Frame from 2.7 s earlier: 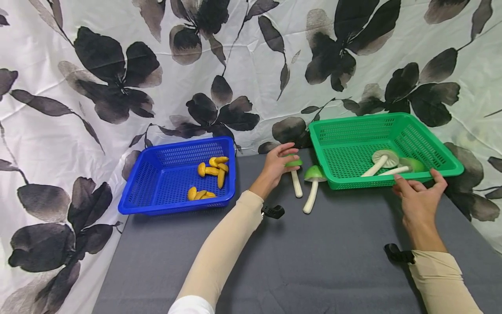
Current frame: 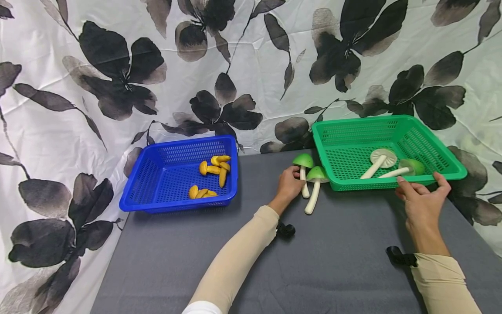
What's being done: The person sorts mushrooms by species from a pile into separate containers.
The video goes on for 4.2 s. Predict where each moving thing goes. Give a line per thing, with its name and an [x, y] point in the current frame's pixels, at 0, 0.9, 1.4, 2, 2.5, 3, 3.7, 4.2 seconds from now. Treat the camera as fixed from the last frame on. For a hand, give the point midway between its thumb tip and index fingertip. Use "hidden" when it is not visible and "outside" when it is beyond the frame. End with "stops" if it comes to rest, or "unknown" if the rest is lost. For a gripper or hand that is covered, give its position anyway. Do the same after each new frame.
green-capped mushroom with white stem: [304, 171] [289, 170] [285, 168] [288, 159] [291, 152] [295, 146] [309, 155] [317, 155]
left hand: [308, 175] [295, 172] [291, 169] [294, 163] [297, 156] [302, 151] [313, 149] [321, 147]

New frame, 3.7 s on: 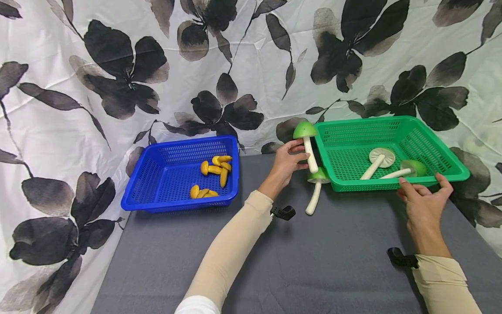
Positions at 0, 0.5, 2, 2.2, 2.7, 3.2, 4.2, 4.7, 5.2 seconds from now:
green-capped mushroom with white stem: [308, 144] [317, 145] [345, 150] stops
left hand: [314, 147] [322, 146] [334, 145] [328, 145] [314, 152] [309, 159] [315, 183] [318, 188] [322, 192]

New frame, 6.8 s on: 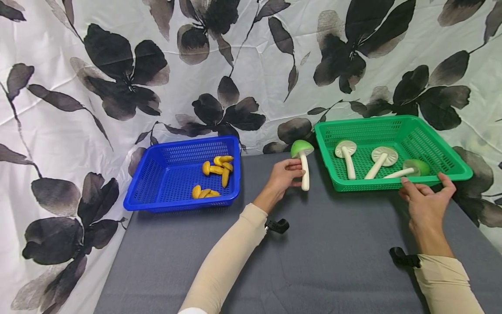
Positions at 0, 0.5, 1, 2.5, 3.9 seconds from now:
green-capped mushroom with curved white stem: [304, 161] [310, 153] [314, 149] [328, 140] [340, 161]
left hand: [311, 167] [317, 159] [322, 155] [336, 145] [339, 147]

